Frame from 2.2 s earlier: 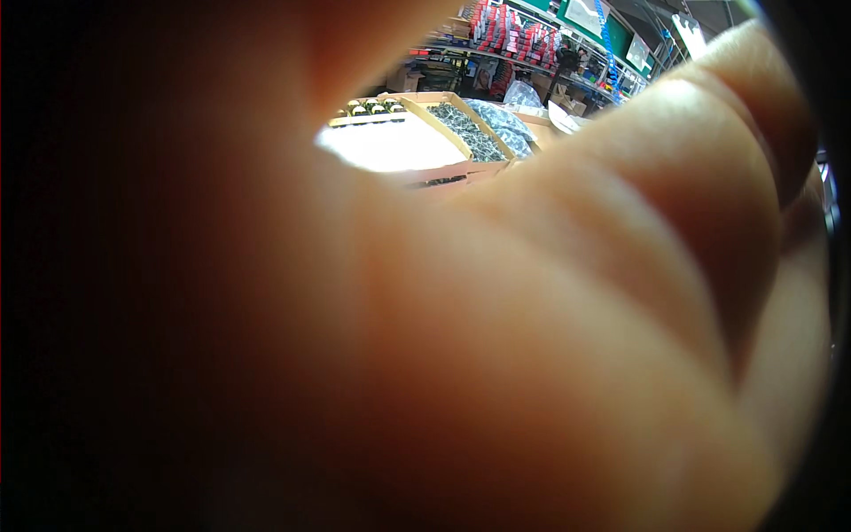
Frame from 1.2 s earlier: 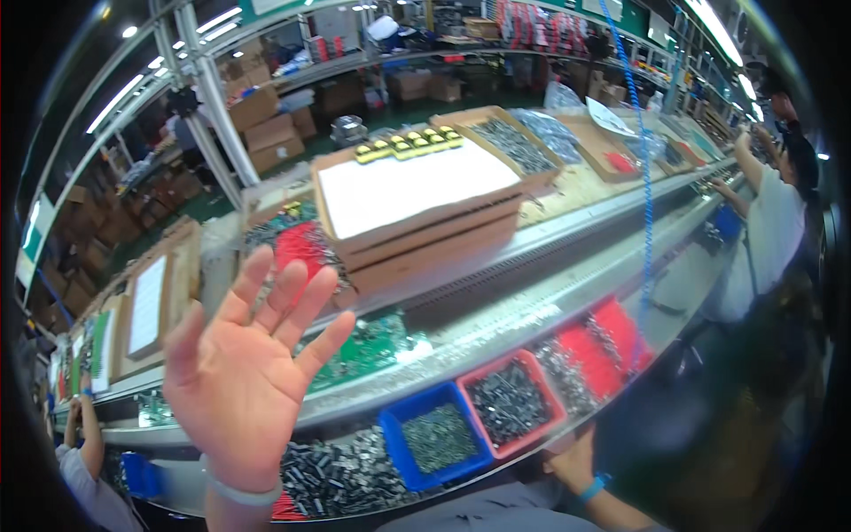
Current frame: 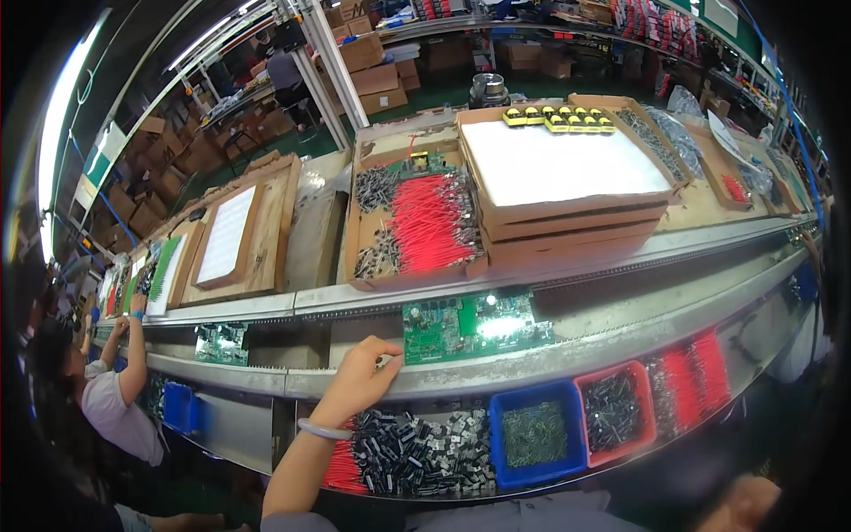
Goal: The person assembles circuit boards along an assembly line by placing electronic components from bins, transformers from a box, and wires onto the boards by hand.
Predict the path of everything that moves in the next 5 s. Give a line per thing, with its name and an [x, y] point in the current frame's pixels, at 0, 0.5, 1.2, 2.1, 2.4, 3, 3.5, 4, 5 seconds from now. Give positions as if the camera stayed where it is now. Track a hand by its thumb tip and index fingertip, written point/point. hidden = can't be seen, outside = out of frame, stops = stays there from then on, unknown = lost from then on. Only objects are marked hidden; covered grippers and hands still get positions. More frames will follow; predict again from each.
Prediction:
left hand: [400, 362]/[398, 355] [402, 359]/[394, 358] [397, 362]/[392, 362] [389, 374]/[391, 366] [420, 445]/[426, 428] [433, 442]/[441, 432] [438, 433]/[443, 429] [446, 444]/[450, 438] [485, 356]/[485, 349]

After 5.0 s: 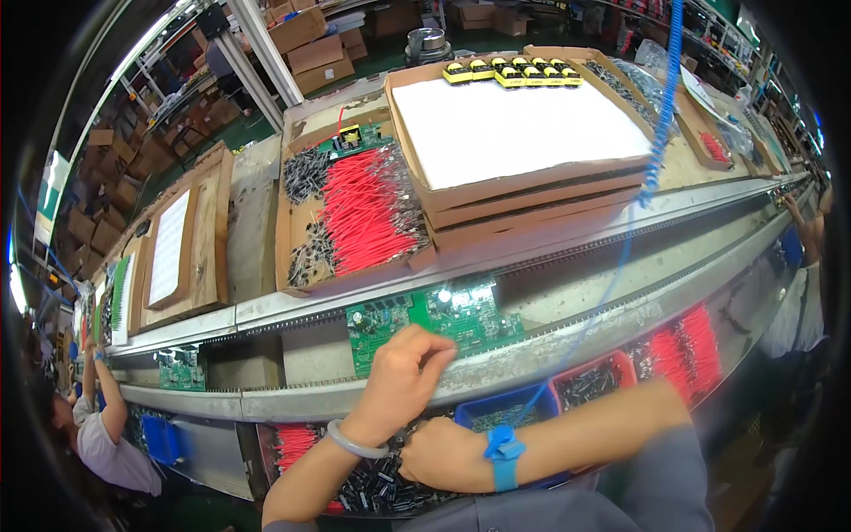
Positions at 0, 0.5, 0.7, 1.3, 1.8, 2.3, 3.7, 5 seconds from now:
small black capacitor: hidden hidden hidden [354, 380] [344, 381] [349, 378] [382, 364] hidden
left hand: [450, 356]/[449, 349] [450, 350]/[450, 344] [454, 354]/[453, 349] [344, 394]/[345, 379] [347, 390]/[343, 376] [345, 384]/[344, 374] [375, 369]/[376, 363] [368, 454]/[370, 441]
right hand: [413, 470]/[426, 463] [419, 477]/[423, 465] [425, 481]/[427, 469] [400, 358]/[401, 352] [404, 359]/[401, 352] [397, 371]/[398, 365] [449, 442]/[432, 431] [460, 331]/[454, 322]

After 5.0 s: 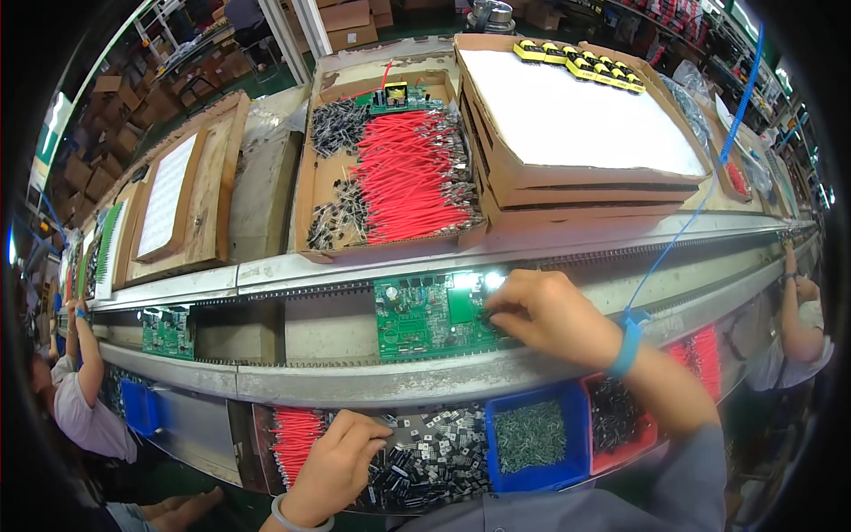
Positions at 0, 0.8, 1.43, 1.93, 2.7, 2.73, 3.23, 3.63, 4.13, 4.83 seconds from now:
small black capacitor: hidden [365, 389] [373, 343] [381, 336] hidden hidden hidden hidden hidden hidden
left hand: [381, 445]/[385, 430] [362, 394]/[366, 369] [368, 353]/[370, 336] [367, 342]/[376, 332] [361, 349]/[387, 333] [362, 352]/[388, 334] [369, 349]/[384, 337] [365, 340]/[376, 331] [362, 352]/[380, 335] [427, 246]/[434, 225]
right hand: [500, 319]/[494, 309] [500, 332]/[498, 324] [502, 337]/[498, 328] [495, 341]/[493, 329] [493, 341]/[491, 330] [492, 341]/[491, 330] [492, 340]/[492, 331] [492, 338]/[490, 329] [490, 335]/[489, 327] [602, 194]/[609, 178]

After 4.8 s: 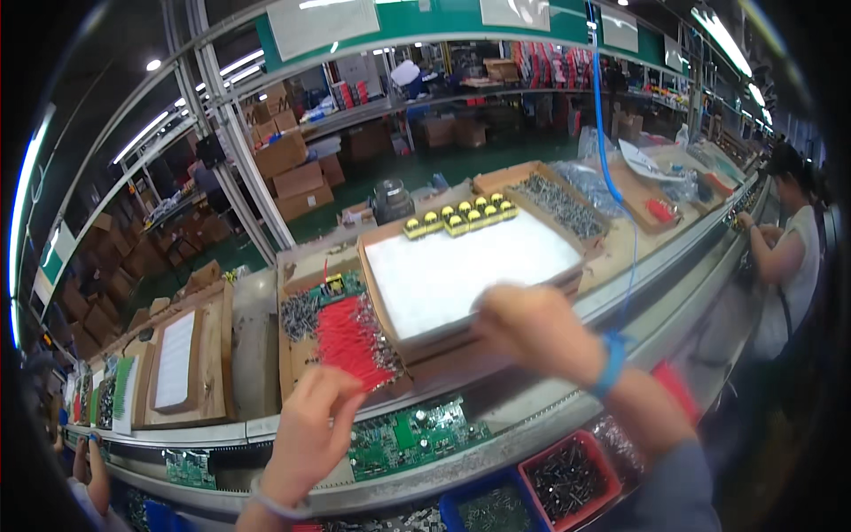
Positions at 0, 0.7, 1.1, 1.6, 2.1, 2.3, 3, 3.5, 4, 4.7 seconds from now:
yellow and black transformer: [414, 229] [394, 222] [381, 218] [351, 478] [356, 477] [355, 464] [374, 451] stops
yellow and black transformer: [448, 214] [451, 270] [453, 320] [445, 429] [442, 430] stops
left hand: [359, 398]/[359, 386] [435, 239]/[425, 219] [398, 210]/[389, 210] [341, 484]/[348, 457] [354, 492]/[347, 455] [355, 479]/[348, 446] [370, 465]/[374, 442] [368, 466]/[372, 445] stops
right hand: [481, 329]/[483, 315] [472, 229]/[465, 221] [465, 337]/[450, 303] [462, 436]/[450, 423] [469, 436]/[452, 426] [468, 438]/[452, 430] stops

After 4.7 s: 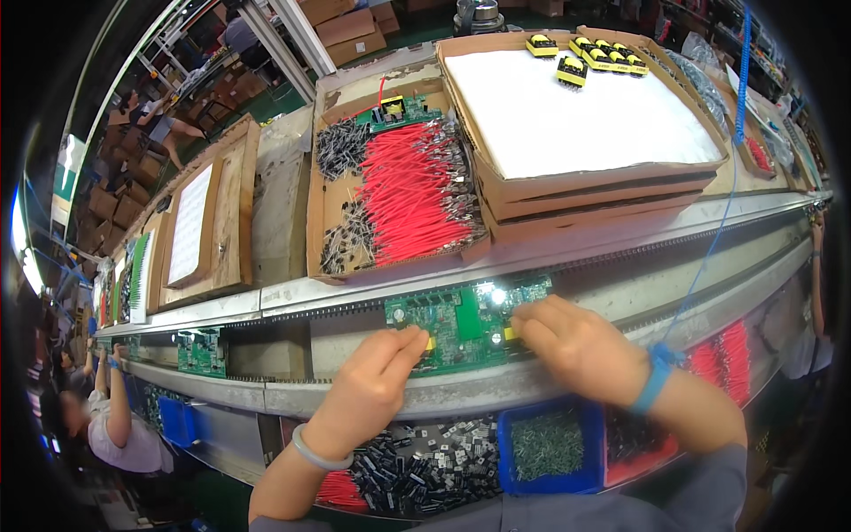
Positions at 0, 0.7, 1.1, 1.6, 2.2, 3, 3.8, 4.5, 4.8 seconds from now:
long red wire with terminal: hidden hidden hidden [382, 172] [432, 275] [480, 290] [486, 273] stops
red wire with terminal: hidden hidden hidden hidden hidden [645, 348] [568, 268] [558, 281] [559, 281]
long red wire with terminal: hidden hidden hidden hidden hidden hidden [405, 302] [375, 312] [369, 310]
left hand: [404, 364]/[423, 336] [405, 310]/[412, 294] [406, 204]/[415, 193] [361, 166]/[362, 165] [445, 302]/[443, 284] [501, 292]/[490, 290] [395, 312]/[398, 306] [389, 321]/[381, 313] [388, 317]/[379, 310]
right hand: [541, 346]/[529, 331] [542, 336]/[521, 317] [633, 353]/[635, 313] [701, 379]/[699, 363] [711, 374]/[711, 369] [630, 368]/[638, 353] [558, 285]/[568, 277] stops

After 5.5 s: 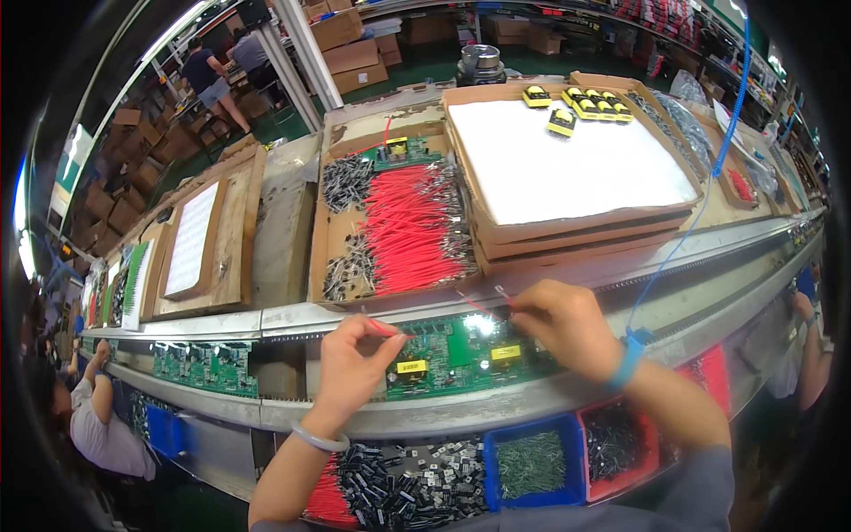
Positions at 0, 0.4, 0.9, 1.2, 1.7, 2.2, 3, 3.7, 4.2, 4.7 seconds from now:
long red wire with terminal: [383, 327] [394, 325] [399, 328] [391, 324] [408, 306] stops
short red wire with terminal: hidden [509, 327] [478, 321] [448, 331] [443, 323] [441, 328] [427, 330] [422, 340] stops
short red wire with terminal: hidden hidden hidden hidden hidden [310, 482] [331, 422] [378, 371] [370, 362] [362, 361]
left hand: [399, 337]/[393, 334] [407, 338]/[398, 334] [410, 341]/[401, 334] [411, 333]/[398, 325] [316, 478]/[310, 473] [309, 487]/[306, 482] [316, 433]/[321, 416] [350, 387]/[377, 368] [355, 369]/[361, 362] [372, 371]/[354, 336]
right hand: [519, 319]/[522, 307] [515, 344]/[515, 330] [484, 339]/[489, 325] [459, 339]/[460, 326] [444, 329]/[450, 317] [444, 331]/[453, 322] [433, 333]/[449, 323] [719, 355]/[721, 362] [716, 381]/[717, 370] [717, 374]/[719, 367]

